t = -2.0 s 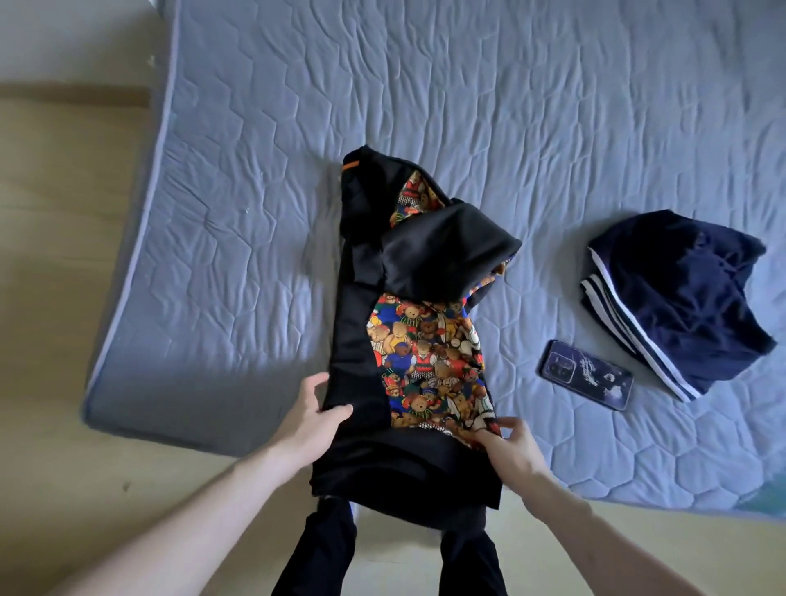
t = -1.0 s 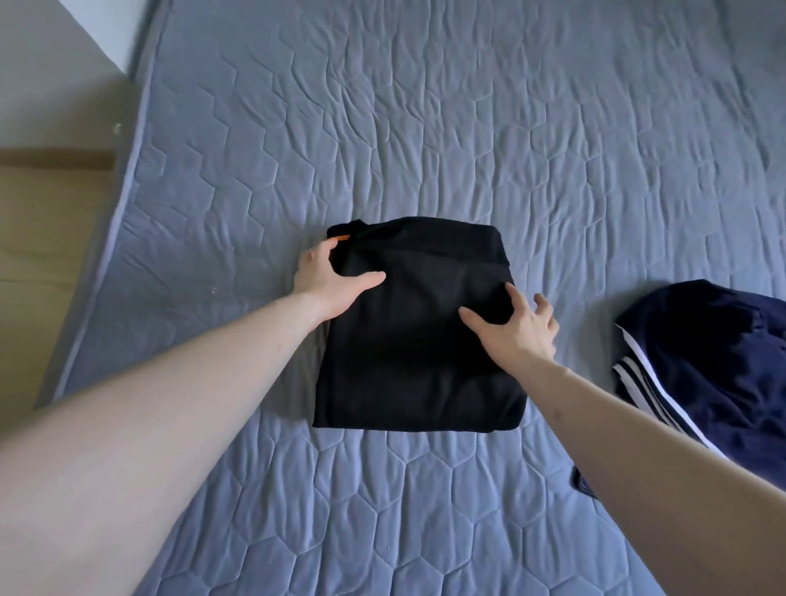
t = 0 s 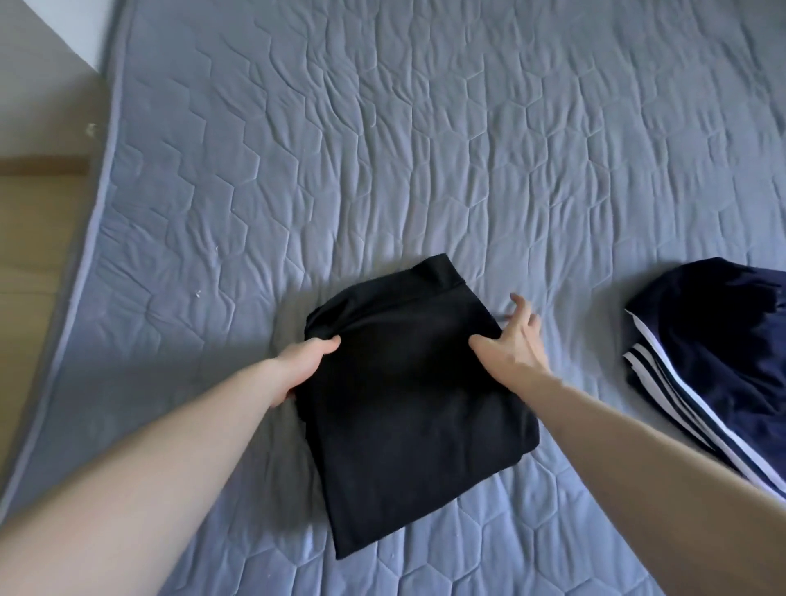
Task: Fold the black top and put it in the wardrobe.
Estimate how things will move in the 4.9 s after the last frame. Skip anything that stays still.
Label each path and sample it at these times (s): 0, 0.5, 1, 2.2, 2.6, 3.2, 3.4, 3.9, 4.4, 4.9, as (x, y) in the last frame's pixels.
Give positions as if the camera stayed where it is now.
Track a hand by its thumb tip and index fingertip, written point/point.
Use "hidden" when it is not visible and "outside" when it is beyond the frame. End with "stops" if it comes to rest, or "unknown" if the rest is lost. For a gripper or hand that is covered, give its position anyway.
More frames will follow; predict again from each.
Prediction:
black hooded top with colorful bear print: (411, 399) (408, 420) (401, 450) (398, 484) (417, 586) hidden hidden hidden hidden hidden
left hand: (344, 340)/(331, 356) (373, 346)/(331, 325) (357, 372)/(343, 331) (361, 464)/(355, 438) (338, 589)/(336, 526) unknown
right hand: (477, 344)/(504, 300) (423, 336)/(449, 321) (476, 355)/(515, 334) (435, 478)/(454, 447) (479, 559)/(504, 482) unknown

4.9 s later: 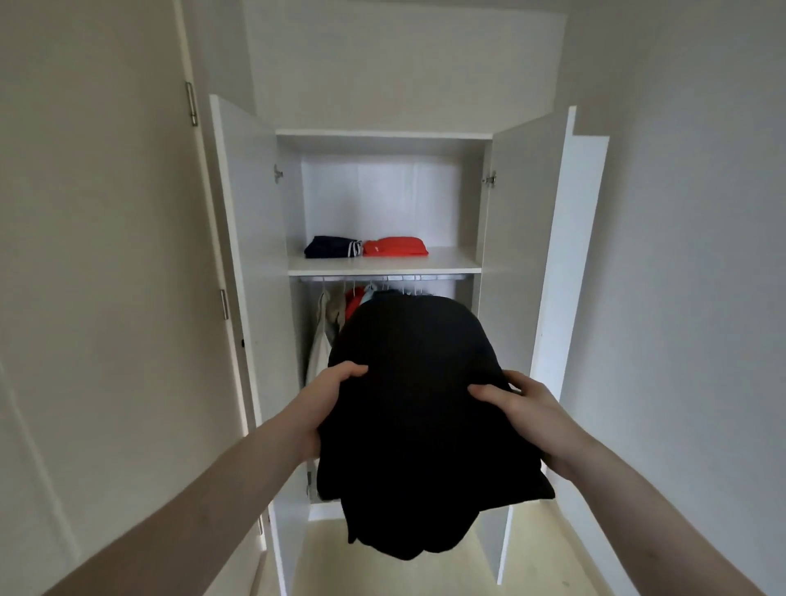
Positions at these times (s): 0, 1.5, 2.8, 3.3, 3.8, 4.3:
black hooded top with colorful bear print: (420, 418) (430, 251) (443, 243) (446, 242) (448, 239) (444, 235)
left hand: (371, 370)/(367, 387) (415, 230)/(416, 239) (427, 245)/(428, 246) (393, 253)/(389, 247) (384, 251)/(377, 247) (384, 253)/(376, 245)
right hand: (470, 386)/(478, 377) (442, 243)/(453, 240) (437, 246)/(448, 237) (433, 250)/(443, 237) (441, 247)/(445, 238) (432, 250)/(445, 239)

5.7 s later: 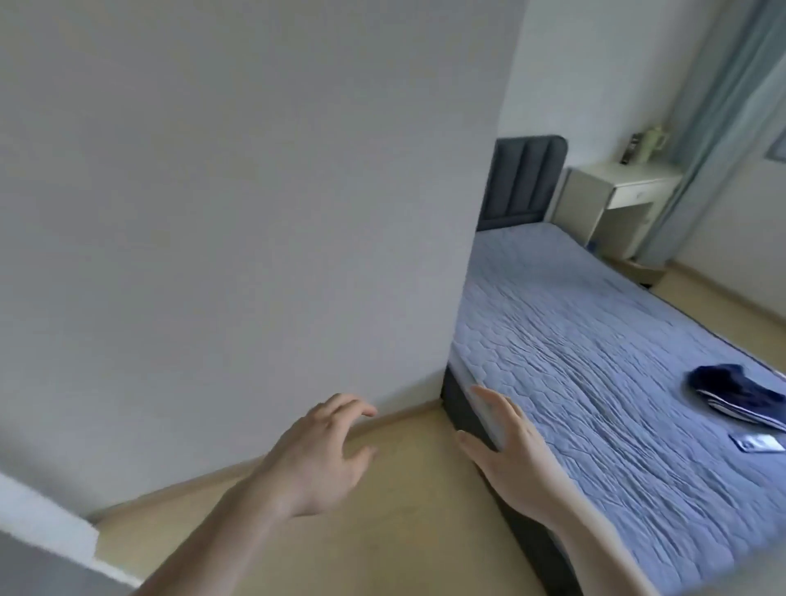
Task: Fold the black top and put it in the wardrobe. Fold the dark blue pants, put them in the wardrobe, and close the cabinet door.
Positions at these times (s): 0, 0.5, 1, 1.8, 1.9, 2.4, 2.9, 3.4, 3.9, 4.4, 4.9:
dark blue pants with white side stripes: (739, 393) (739, 393) (739, 393) (739, 393) (739, 393) (739, 393) (739, 393) (776, 404) outside outside outside
left hand: (379, 439)/(380, 406) (602, 390)/(604, 372) outside outside outside outside outside outside outside outside outside
right hand: (460, 431)/(470, 383) (708, 421)/(729, 392) outside outside outside outside outside outside outside outside outside

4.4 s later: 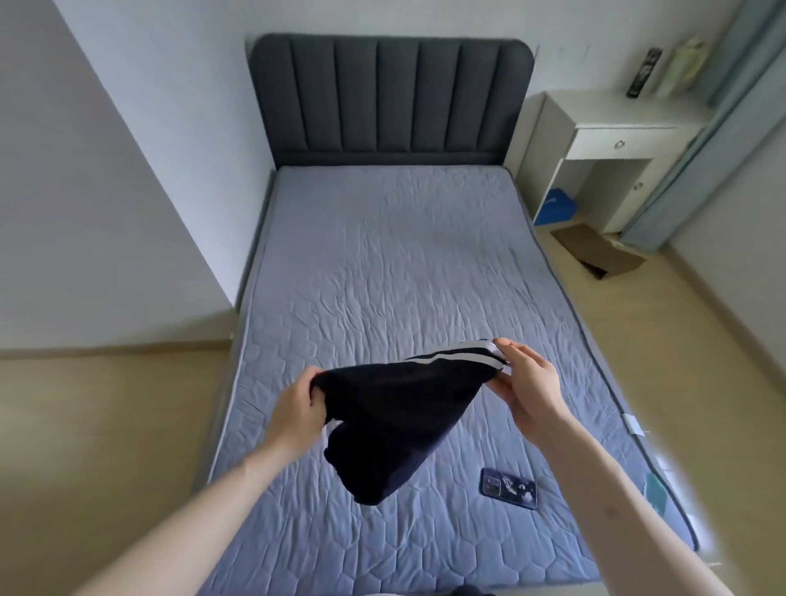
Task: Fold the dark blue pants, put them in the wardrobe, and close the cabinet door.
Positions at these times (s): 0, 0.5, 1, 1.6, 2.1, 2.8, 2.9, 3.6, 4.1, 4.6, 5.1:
dark blue pants with white side stripes: (399, 415) (397, 327) (397, 325) (398, 385) (344, 453) (393, 436) (398, 440) (380, 436) (379, 260) (378, 312) (373, 458)
left hand: (320, 384)/(335, 385) (311, 184)/(277, 209) (286, 213)/(286, 198) (373, 470)/(362, 461) (403, 363)/(384, 384) (365, 471)/(344, 428) (361, 461)/(350, 426) (330, 403)/(303, 387) (307, 164)/(258, 153) (313, 326)/(308, 310) (328, 529)/(348, 523)
right hand: (494, 344)/(487, 344) (445, 350)/(454, 357) (438, 304)/(430, 323) (425, 280)/(424, 293) (386, 448)/(387, 381) (421, 402)/(410, 394) (435, 404)/(425, 381) (451, 392)/(443, 401) (475, 173)/(445, 160) (463, 313)/(438, 304) (452, 495)/(427, 492)

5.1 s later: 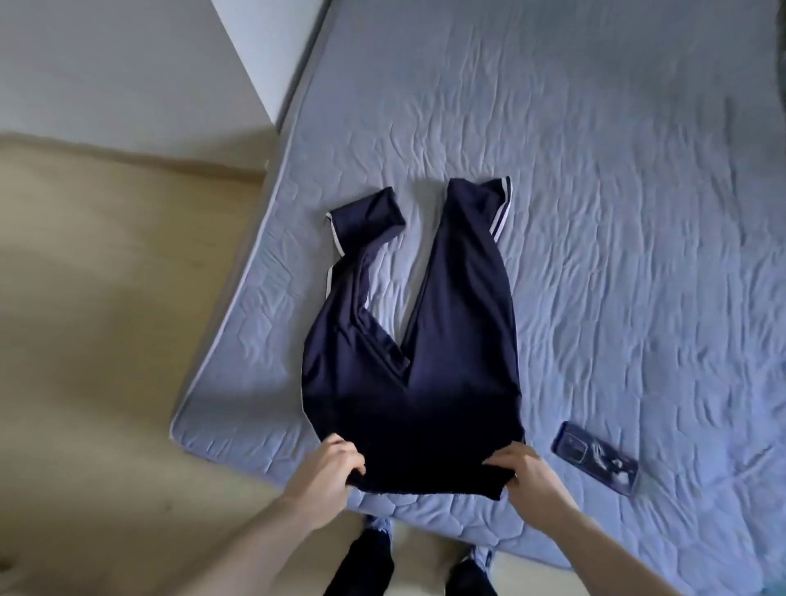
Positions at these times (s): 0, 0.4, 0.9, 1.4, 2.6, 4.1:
dark blue pants with white side stripes: (418, 387) (419, 383) (456, 370) (453, 365) (468, 347) (466, 343)
left hand: (333, 475)/(364, 471) (373, 488)/(389, 487) (491, 477)/(500, 489) (393, 351)/(374, 335) (447, 277)/(426, 279) (441, 304)/(429, 283)
right hand: (522, 481)/(484, 460) (499, 517)/(475, 486) (573, 511)/(542, 485) (475, 417)/(483, 396) (486, 384)/(506, 366) (488, 374)/(499, 370)

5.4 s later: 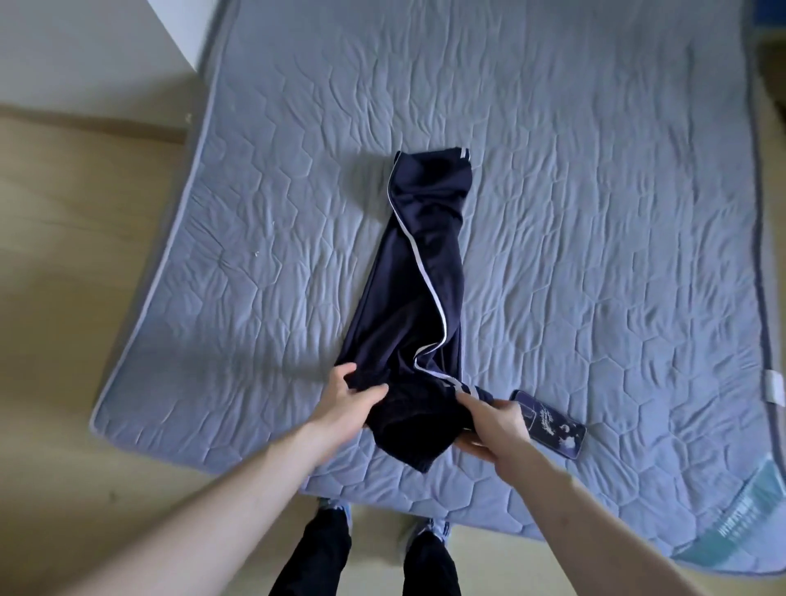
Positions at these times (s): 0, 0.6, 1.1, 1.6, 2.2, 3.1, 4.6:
dark blue pants with white side stripes: (415, 322) (416, 242) (414, 240) (408, 289) (410, 306) (414, 292) hidden
left hand: (387, 386)/(359, 367) (387, 169)/(387, 160) (386, 284)/(357, 297) (373, 347)/(366, 346) (372, 271)/(371, 276) (403, 278)/(395, 273) unknown
right hand: (452, 395)/(463, 408) (470, 158)/(471, 168) (436, 298)/(450, 311) (442, 359)/(444, 365) (469, 297)/(465, 301) (434, 281)/(450, 273) unknown

